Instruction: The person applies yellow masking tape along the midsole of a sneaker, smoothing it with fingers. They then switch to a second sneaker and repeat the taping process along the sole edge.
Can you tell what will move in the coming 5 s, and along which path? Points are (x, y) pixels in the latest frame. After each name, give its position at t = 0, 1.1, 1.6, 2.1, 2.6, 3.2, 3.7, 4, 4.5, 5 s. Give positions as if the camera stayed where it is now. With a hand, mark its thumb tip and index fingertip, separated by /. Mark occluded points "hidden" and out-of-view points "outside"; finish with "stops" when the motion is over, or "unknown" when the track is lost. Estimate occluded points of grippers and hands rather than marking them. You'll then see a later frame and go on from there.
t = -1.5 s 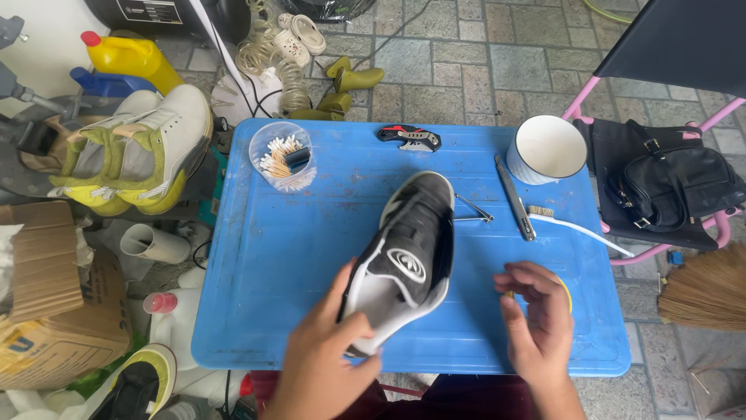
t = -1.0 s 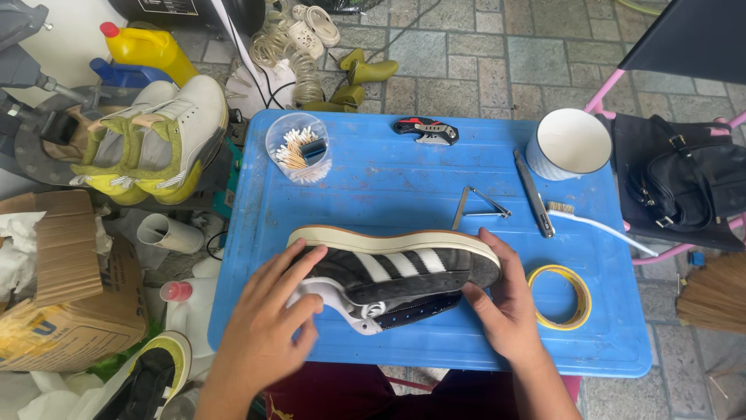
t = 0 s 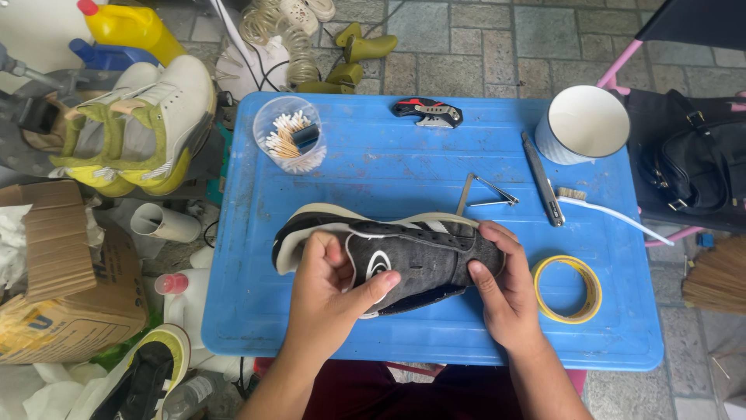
black sneaker with white stripes: (390, 257) (406, 260) (406, 264) (404, 263) (401, 252) (399, 252) (402, 254) (397, 254) (399, 259) (398, 272)
left hand: (392, 272)/(349, 252) (405, 272)/(406, 255) (403, 274)/(407, 260) (423, 277)/(424, 261) (442, 330)/(433, 265) (426, 302)/(422, 267) (422, 326)/(405, 250) (418, 336)/(395, 252) (411, 319)/(397, 251) (396, 334)/(381, 300)
right hand: (473, 266)/(483, 231) (454, 286)/(453, 279) (452, 300)/(455, 264) (449, 288)/(450, 272) (453, 277)/(458, 272) (449, 289)/(458, 255) (452, 277)/(456, 263) (450, 279)/(458, 262) (452, 280)/(458, 270) (492, 269)/(521, 239)

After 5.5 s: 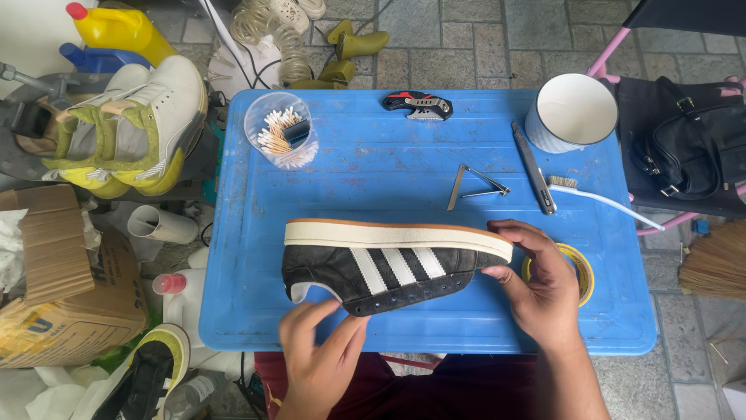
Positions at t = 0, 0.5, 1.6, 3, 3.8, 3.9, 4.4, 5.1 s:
black sneaker with white stripes: (393, 264) (400, 270) (386, 264) (381, 306) stops
yellow masking tape roll: (558, 276) (558, 276) (558, 282) (529, 298) (509, 299) (509, 300) (507, 293) (518, 289)
left hand: (365, 318)/(356, 315) (435, 293)/(419, 232) (349, 286)/(396, 248) (481, 300)/(491, 282) (476, 286)/(485, 273) (472, 287)/(477, 277) (466, 304)/(464, 301) (462, 289)/(461, 278)
right hand: (483, 267)/(501, 233) (500, 270)/(513, 236) (611, 307)/(567, 296) (552, 329)/(540, 318) (482, 329)/(499, 318) (481, 330)/(499, 320) (482, 322)/(501, 318) (495, 339)/(538, 281)

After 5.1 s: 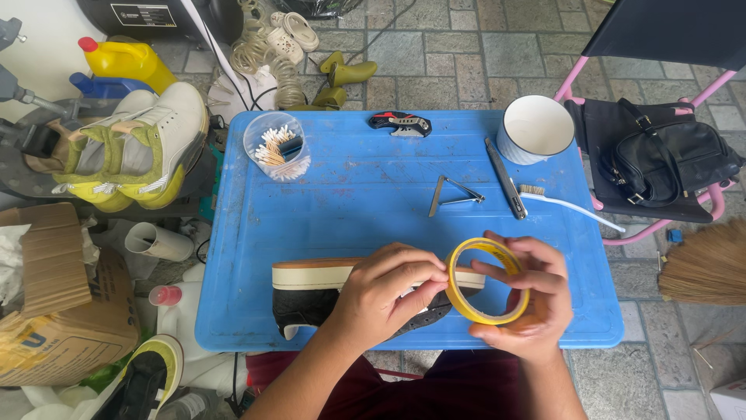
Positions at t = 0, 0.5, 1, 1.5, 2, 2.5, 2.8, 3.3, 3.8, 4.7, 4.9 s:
yellow masking tape roll: (488, 281) (487, 298) (500, 321) (487, 333) (496, 337) (488, 340) stops
left hand: (441, 286)/(439, 275) (436, 282)/(430, 274) (424, 308)/(415, 302) (419, 303)/(411, 303) (427, 309)/(416, 308) (426, 308)/(417, 307) (426, 308)/(417, 306) (426, 306)/(416, 305) (427, 306)/(415, 307) (426, 308)/(413, 309) (426, 309)/(405, 317)
right hand: (472, 331)/(509, 276) (469, 275)/(486, 250) (512, 293)/(505, 277) (481, 320)/(499, 309) (497, 307)/(514, 311) (472, 319)/(493, 313) (473, 316)/(492, 312) stops

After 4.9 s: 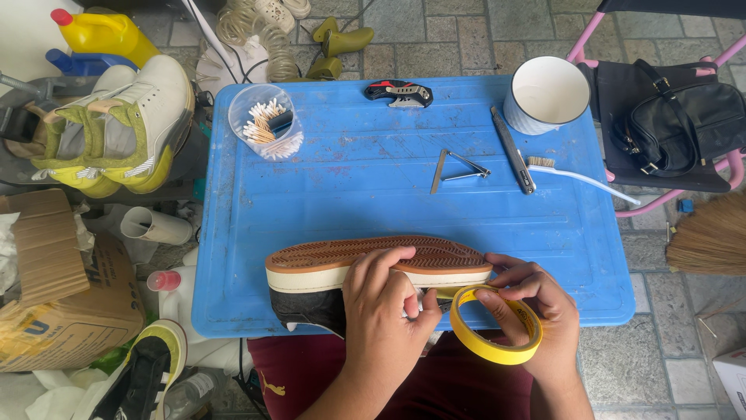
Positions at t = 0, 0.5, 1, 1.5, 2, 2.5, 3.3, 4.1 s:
left hand: (432, 296)/(409, 306) (429, 288)/(412, 284) (421, 287)/(413, 251) (442, 284)/(424, 250) (442, 283)/(423, 253) (442, 283)/(423, 254) (442, 285)/(424, 255) (435, 284)/(425, 250)

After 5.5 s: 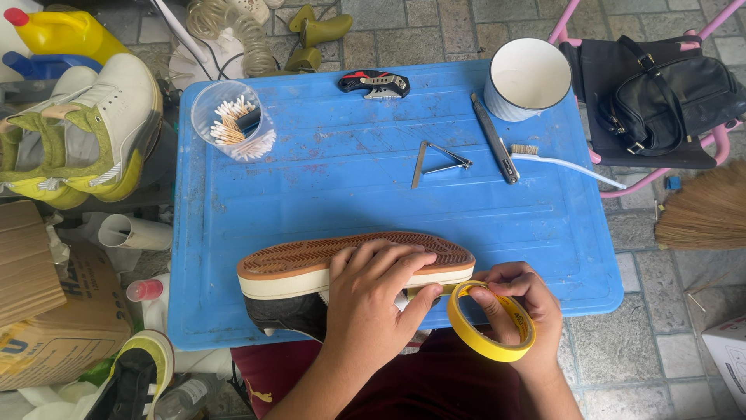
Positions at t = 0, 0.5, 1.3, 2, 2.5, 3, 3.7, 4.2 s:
yellow masking tape roll: (491, 321) (496, 317) (492, 317) (497, 302) stops
left hand: (438, 288)/(430, 259) (439, 288)/(429, 258) (440, 294)/(426, 258) (419, 285)/(433, 241) (406, 279)/(414, 243) (403, 274)/(415, 242) (446, 272)/(450, 247) (448, 271)/(452, 244)
right hand: (476, 294)/(492, 293) (483, 290)/(499, 296) (475, 294)/(493, 298) (477, 282)/(492, 285) (478, 282)/(491, 286) (479, 281)/(491, 284) (483, 278)/(485, 263) (489, 277)/(490, 264)

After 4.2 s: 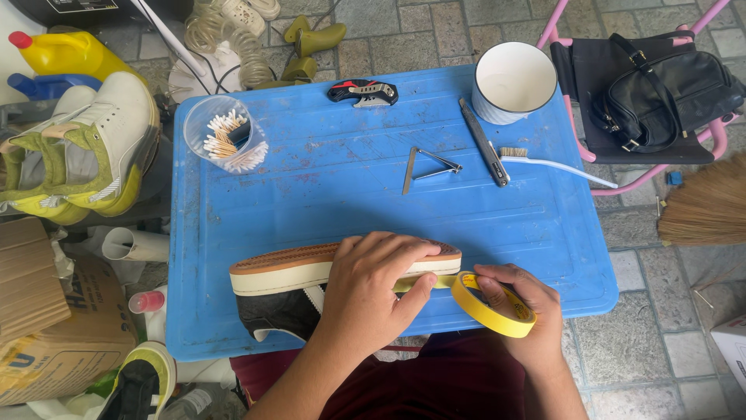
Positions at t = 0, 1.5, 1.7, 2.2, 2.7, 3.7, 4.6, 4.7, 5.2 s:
black sneaker with white stripes: (345, 289) (346, 289) (345, 288) (345, 288) (343, 290) (347, 294) (450, 391) (457, 402) (445, 419)
yellow masking tape roll: (493, 304) (491, 298) (492, 300) (494, 299) (491, 297) (491, 288) (534, 356) (531, 369) (527, 372)
left hand: (433, 277)/(436, 250) (432, 273)/(437, 249) (433, 273)/(436, 249) (434, 274)/(437, 250) (444, 276)/(436, 251) (438, 281)/(430, 238) (479, 373)/(455, 318) (482, 388)/(456, 333) (475, 398)/(468, 324)
right hand: (480, 281)/(480, 268) (479, 277)/(477, 269) (482, 277)/(480, 268) (484, 276)/(482, 268) (481, 275)/(480, 268) (477, 279)/(475, 266) (490, 329)/(498, 318) (493, 326)/(501, 324) (501, 326)/(516, 330)

